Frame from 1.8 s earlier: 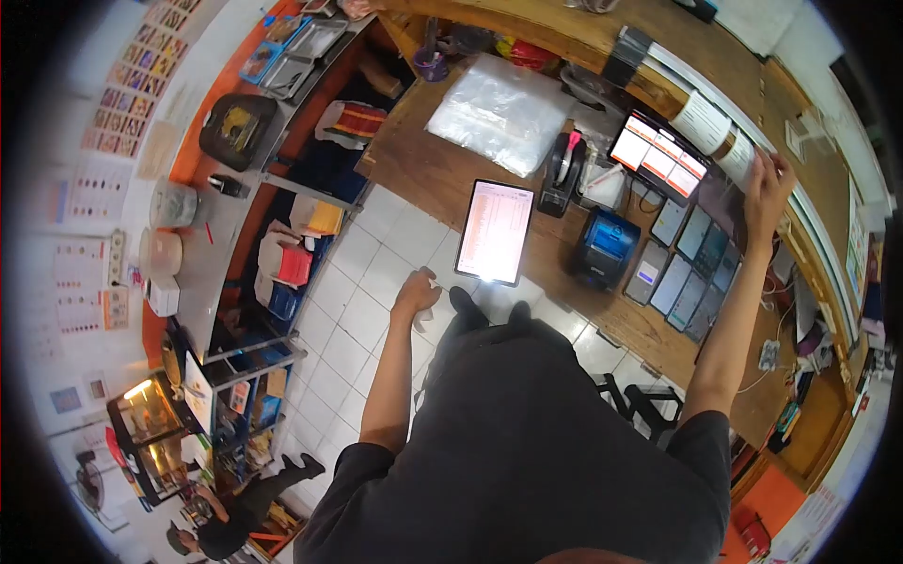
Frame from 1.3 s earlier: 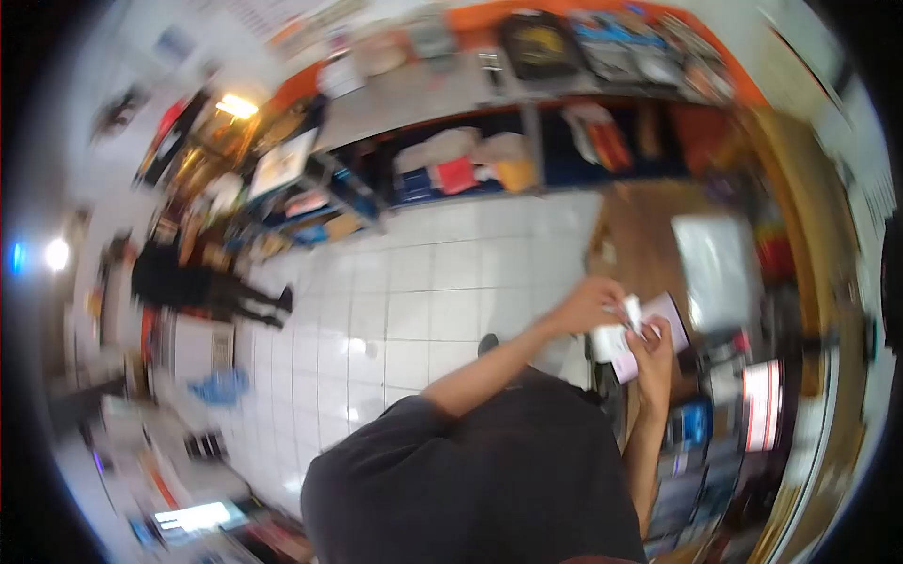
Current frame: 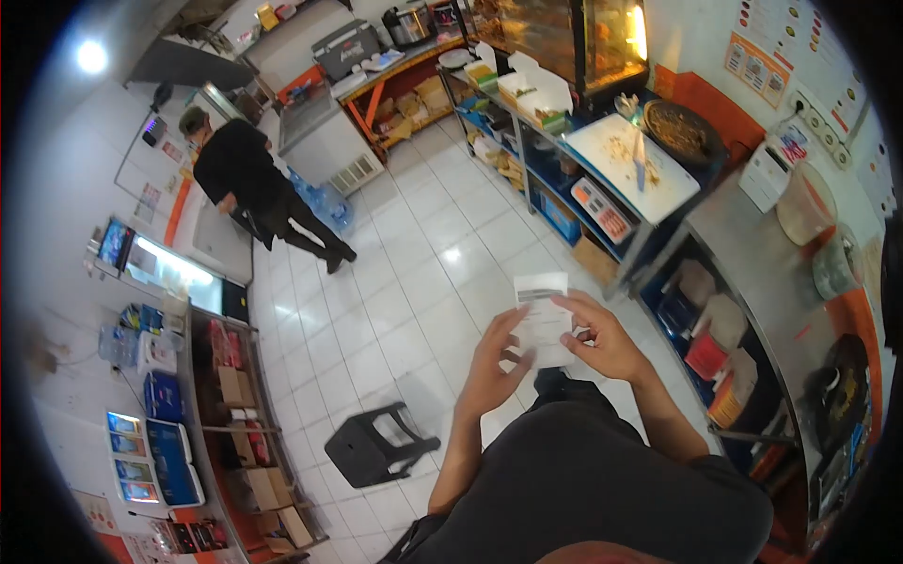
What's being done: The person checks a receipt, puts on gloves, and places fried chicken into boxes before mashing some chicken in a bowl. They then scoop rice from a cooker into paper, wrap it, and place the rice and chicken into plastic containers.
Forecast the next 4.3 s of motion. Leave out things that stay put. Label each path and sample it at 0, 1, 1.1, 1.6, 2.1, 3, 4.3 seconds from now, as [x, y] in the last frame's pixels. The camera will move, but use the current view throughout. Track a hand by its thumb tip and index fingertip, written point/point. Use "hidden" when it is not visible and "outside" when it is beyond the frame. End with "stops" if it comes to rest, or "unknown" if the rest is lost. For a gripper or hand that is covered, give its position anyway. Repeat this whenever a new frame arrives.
white paper receipt: [543, 321] outside outside outside outside outside hidden
left hand: [529, 355]/[526, 309] outside outside outside outside [434, 4]/outside [357, 62]/[358, 63]
right hand: [568, 341]/[554, 298] [540, 68]/[540, 56] [542, 67]/[544, 56] [539, 80]/[547, 77] [543, 77]/[547, 73] [436, 53]/[437, 51] [382, 55]/[382, 54]

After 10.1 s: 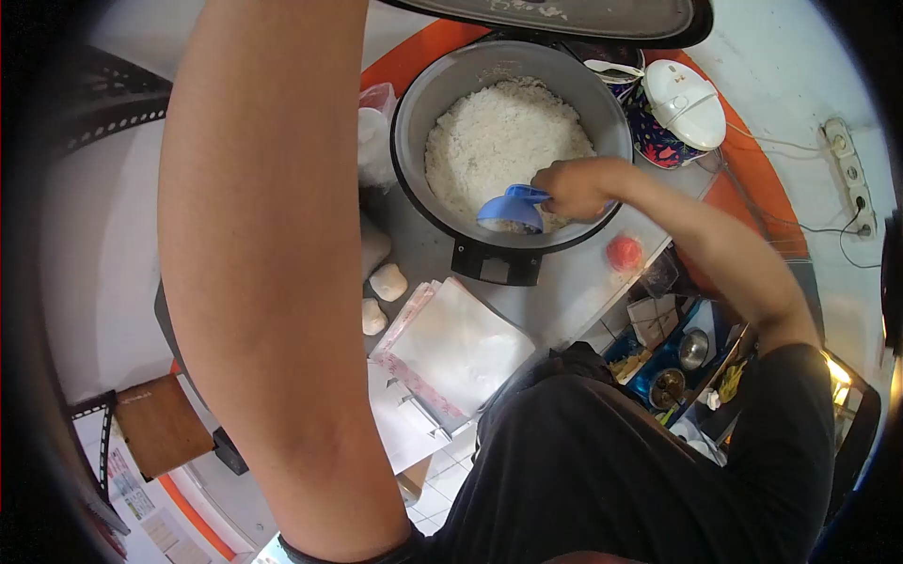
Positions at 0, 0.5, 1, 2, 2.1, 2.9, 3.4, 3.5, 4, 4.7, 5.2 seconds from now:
blue plastic rice scoop: hidden hidden [465, 316] [465, 344] [462, 346] [541, 100] [567, 118] stops
silver rice cooker lid: hidden hidden [588, 33] [506, 150] stops
white paper rice wrapper: [461, 344] [461, 344] [461, 344] [461, 344] [461, 344] [459, 345] [456, 337] [454, 332] [452, 326] [453, 320] [452, 330]
portion of white rice: hidden hidden [451, 331] hidden hidden [448, 355] stops

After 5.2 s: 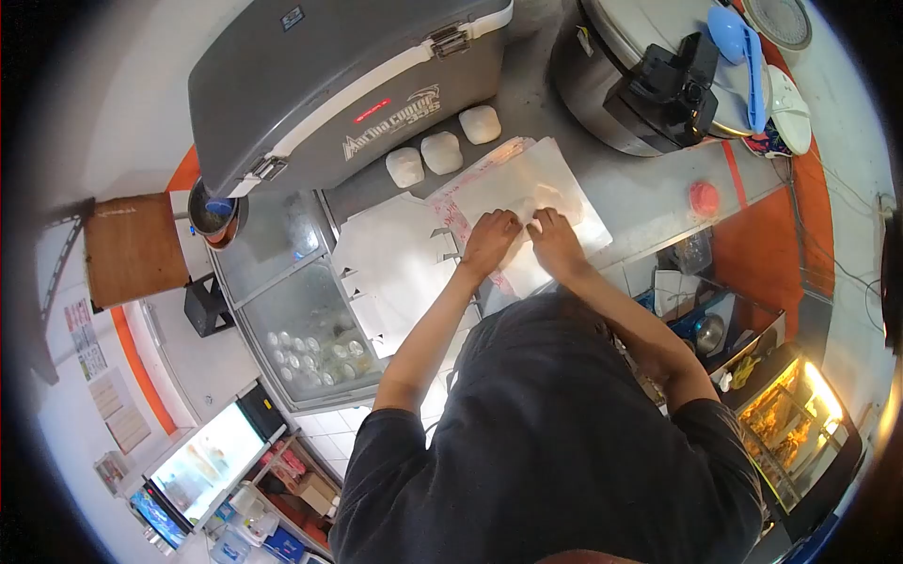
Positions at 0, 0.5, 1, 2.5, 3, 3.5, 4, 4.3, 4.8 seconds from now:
blue plastic rice scoop: [736, 44] [736, 44] [736, 44] [736, 44] [736, 44] [736, 44] [746, 37] [567, 169] [538, 207]
white paper rice wrapper: [522, 202] [522, 210] [524, 214] [536, 227] [527, 209] [541, 271] [431, 274] [423, 302] [436, 293]
portion of white rice: [523, 210] [523, 210] [524, 222] [536, 228] [527, 209] [542, 271] [430, 273] [423, 302] [436, 293]
left hand: [513, 235]/[519, 226] [494, 232]/[500, 226] [497, 248]/[502, 233] [523, 231]/[515, 226] [539, 194]/[508, 172] [543, 268]/[549, 232] [431, 277]/[400, 270] [422, 313]/[387, 277] [446, 286]/[413, 276]
right hand: [539, 243]/[527, 223] [564, 219]/[562, 217] [563, 228]/[557, 217] [544, 260]/[522, 228] [544, 225]/[540, 191] [561, 267]/[554, 237] [752, 69]/[768, 55] [615, 207]/[609, 175] [569, 230]/[571, 191]

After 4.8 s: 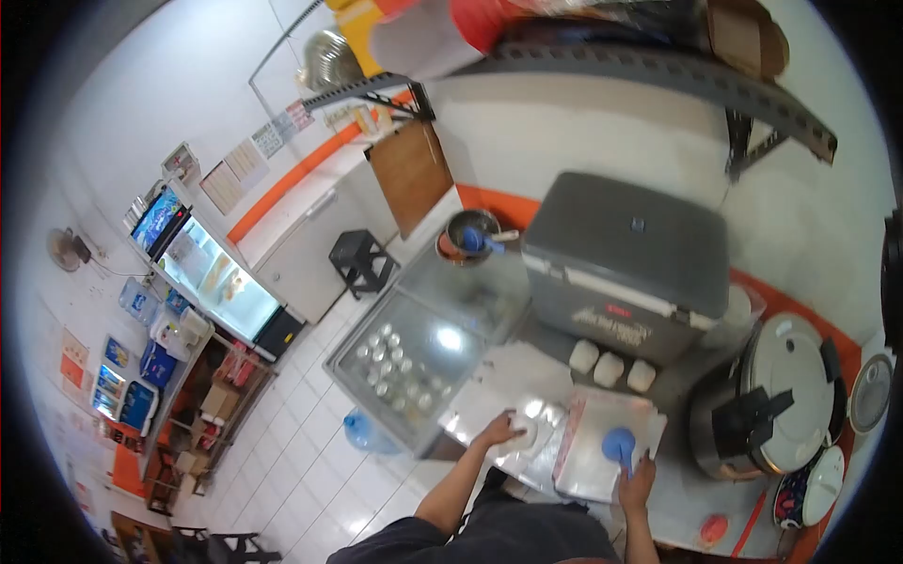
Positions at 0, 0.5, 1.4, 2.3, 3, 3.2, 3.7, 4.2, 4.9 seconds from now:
stack of clear clamshell containers: [333, 62] [333, 62] [309, 270] [453, 425] [451, 421] [441, 413] [444, 412] [443, 403] [443, 383]
single clear clamshell container: hidden hidden hidden hidden hidden hidden hidden [438, 415] [408, 367]
left hand: [526, 434]/[514, 410] [306, 135]/[306, 129] [277, 331]/[280, 298] [432, 437]/[439, 444] [431, 442]/[445, 434] [424, 423]/[439, 396] [426, 427]/[439, 404] [427, 411]/[429, 391] [390, 351]/[391, 344]
right hand: [625, 471]/[649, 450] [598, 431]/[610, 414] [370, 407]/[382, 363] [425, 440]/[445, 399] [429, 441]/[443, 397] [427, 439]/[440, 395] [432, 437]/[446, 396] [429, 433]/[449, 396] [466, 421]/[480, 387]

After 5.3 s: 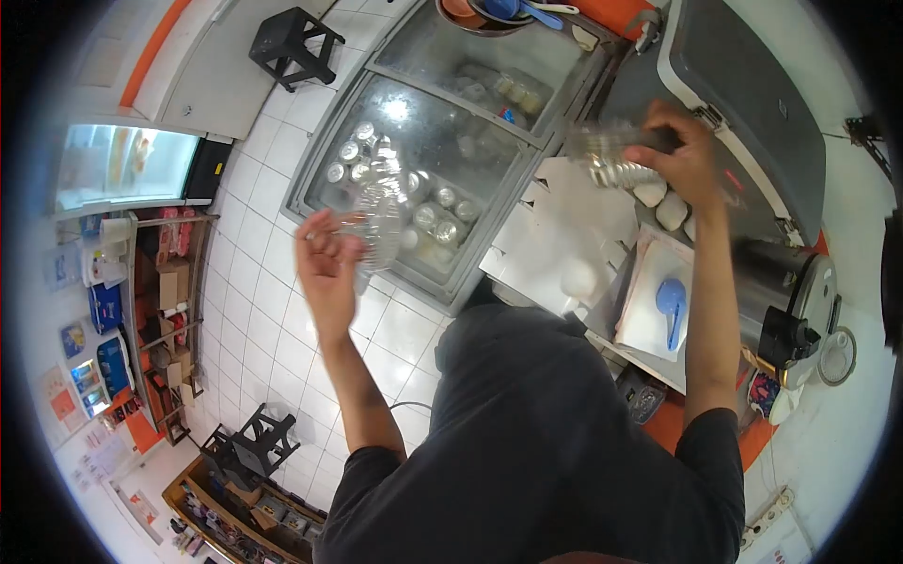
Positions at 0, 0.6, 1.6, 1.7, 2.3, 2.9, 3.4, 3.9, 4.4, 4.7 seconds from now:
stack of clear clamshell containers: [615, 152] [533, 93] [549, 95] stops
single clear clamshell container: [370, 219] [447, 211] [455, 272] stops
plastic bag of small translucent cups: hidden hidden hidden hidden outside [604, 142] [576, 172] [521, 209] [492, 205] [483, 218]
left hand: [355, 238]/[328, 209] [484, 271]/[489, 251] unknown
right hand: [624, 159]/[650, 139] [553, 153]/[552, 138] unknown

